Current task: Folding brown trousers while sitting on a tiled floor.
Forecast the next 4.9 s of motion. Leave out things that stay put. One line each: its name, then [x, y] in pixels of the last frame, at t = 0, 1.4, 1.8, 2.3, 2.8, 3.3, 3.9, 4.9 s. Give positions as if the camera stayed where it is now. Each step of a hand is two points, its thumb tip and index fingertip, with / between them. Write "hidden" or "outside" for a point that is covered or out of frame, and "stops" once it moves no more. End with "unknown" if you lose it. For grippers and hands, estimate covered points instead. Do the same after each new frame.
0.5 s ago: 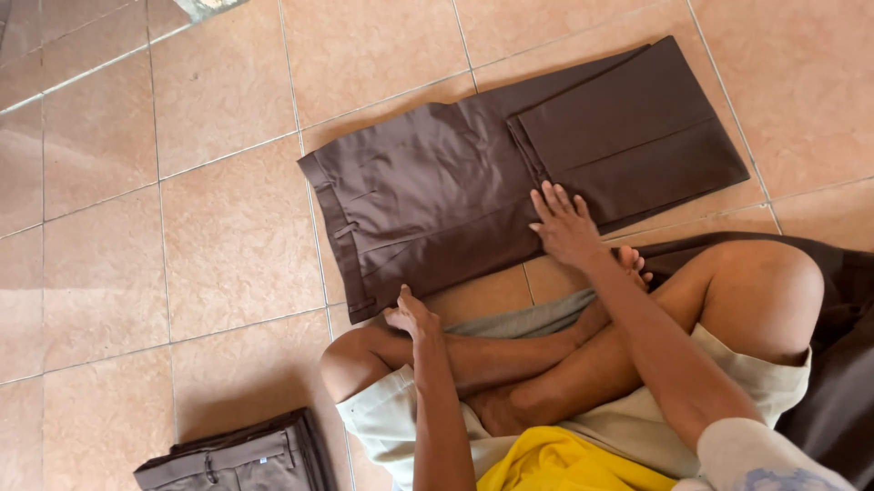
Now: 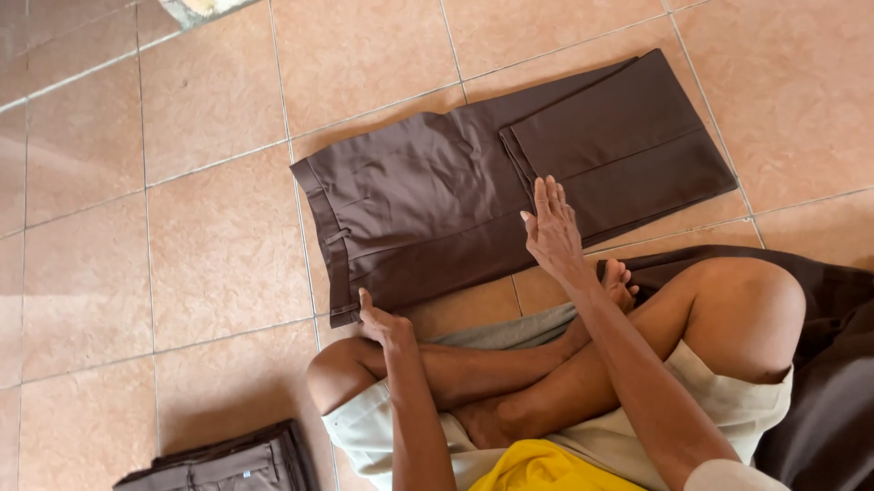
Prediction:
brown trousers: [498, 194] [578, 144] [484, 184] [514, 201] [511, 201] stops
left hand: [363, 284]/[363, 306] [495, 200]/[486, 205] [424, 263]/[412, 275] [421, 284]/[410, 282] [418, 270]/[415, 273] [383, 268]/[391, 266] [382, 259]/[379, 285] [395, 266]/[392, 268]
right hand: [525, 215]/[540, 180] [506, 250]/[514, 260] [545, 219]/[554, 232] [596, 226]/[612, 226] [566, 253]/[601, 240] [580, 253]/[603, 237] [584, 255]/[606, 245] [586, 250]/[606, 236]

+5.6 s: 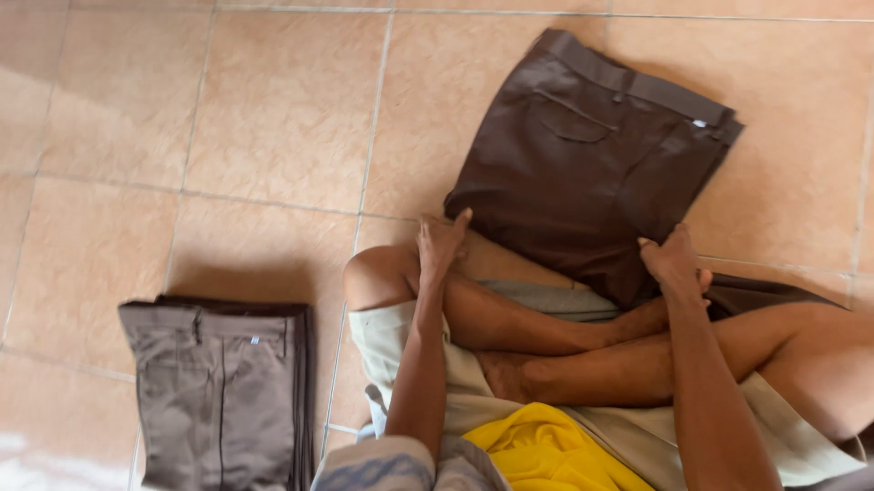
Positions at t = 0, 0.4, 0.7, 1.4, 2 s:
brown trousers: [593, 168] [577, 155] [570, 157] [566, 174] [556, 174]
left hand: [477, 214]/[443, 225] [449, 182]/[426, 191] [481, 197]/[473, 210] [459, 198]/[446, 215] [502, 217]/[473, 179]
right hand: [646, 239]/[683, 227] [606, 235]/[630, 229] [696, 140]/[722, 125] [687, 189]/[697, 200] [625, 201]/[684, 166]

